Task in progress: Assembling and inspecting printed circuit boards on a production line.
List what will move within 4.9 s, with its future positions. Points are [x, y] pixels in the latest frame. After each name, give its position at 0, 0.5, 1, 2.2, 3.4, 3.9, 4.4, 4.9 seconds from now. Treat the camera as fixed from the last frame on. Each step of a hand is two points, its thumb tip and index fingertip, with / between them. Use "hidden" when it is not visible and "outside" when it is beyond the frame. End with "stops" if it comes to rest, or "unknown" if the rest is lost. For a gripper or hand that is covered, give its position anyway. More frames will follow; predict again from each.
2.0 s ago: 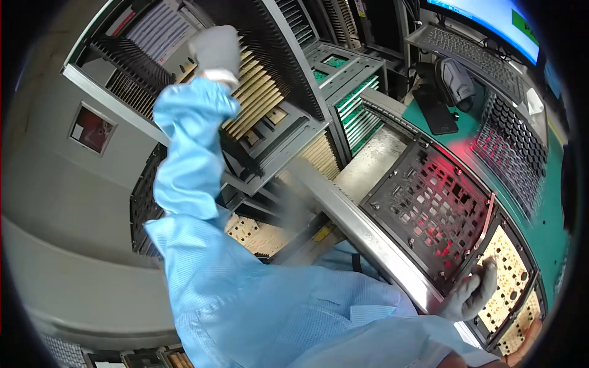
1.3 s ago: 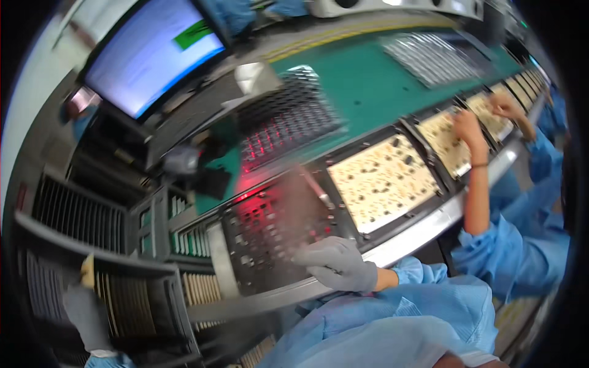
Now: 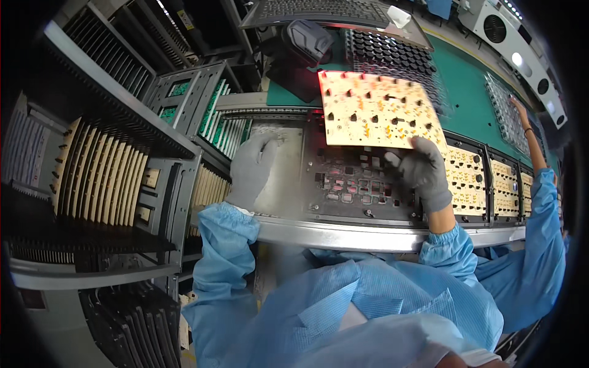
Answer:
cream printed circuit board: [379, 111] [369, 130] [357, 172] [377, 169] stops
left hand: [272, 143]/[273, 137] [276, 142]/[276, 135] [298, 162]/[324, 157] [328, 212]/[333, 198] [344, 128]/[345, 127] [346, 133]/[349, 128] [351, 54]/[348, 46] [331, 51]/[326, 31]
right hand: [418, 136]/[400, 124] [413, 109]/[405, 105] [395, 110]/[368, 118] [411, 199]/[408, 182] [413, 207]/[434, 218] [421, 206]/[432, 214] [425, 205]/[429, 210] [417, 215]/[420, 216]

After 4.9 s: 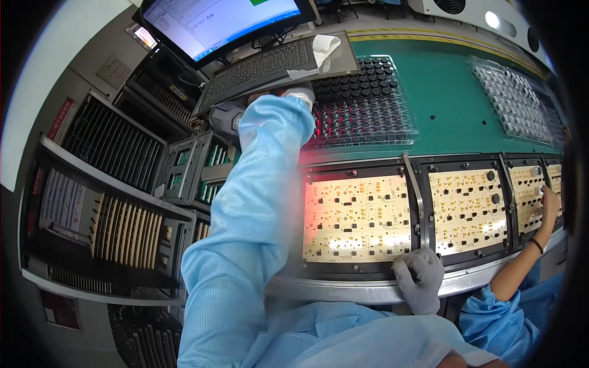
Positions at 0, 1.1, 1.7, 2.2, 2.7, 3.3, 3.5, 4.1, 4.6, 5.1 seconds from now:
small round black component: hidden hidden hidden [336, 172] [369, 184] [397, 182] [396, 182] [407, 191] hidden hidden
left hand: [306, 95]/[296, 75] [299, 104]/[303, 85] [307, 104]/[303, 91] [335, 170]/[342, 156] [365, 191]/[373, 176] [389, 188]/[400, 180] [388, 185]/[401, 179] [396, 194]/[408, 191] [402, 198]/[411, 194] [397, 194]/[413, 187]
right hand: [396, 267]/[400, 268] [385, 263]/[390, 263] [385, 256]/[388, 259] [390, 253]/[394, 258] [372, 268]/[377, 263] [349, 278]/[367, 277] [340, 285]/[358, 275] [334, 287]/[351, 277] stops

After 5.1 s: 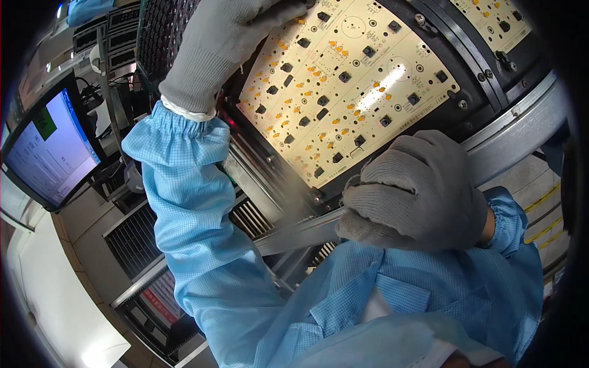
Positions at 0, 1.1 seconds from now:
left hand: [322, 10]/outside [187, 150]/[163, 130]
right hand: [351, 223]/[362, 197] [338, 216]/[335, 210]

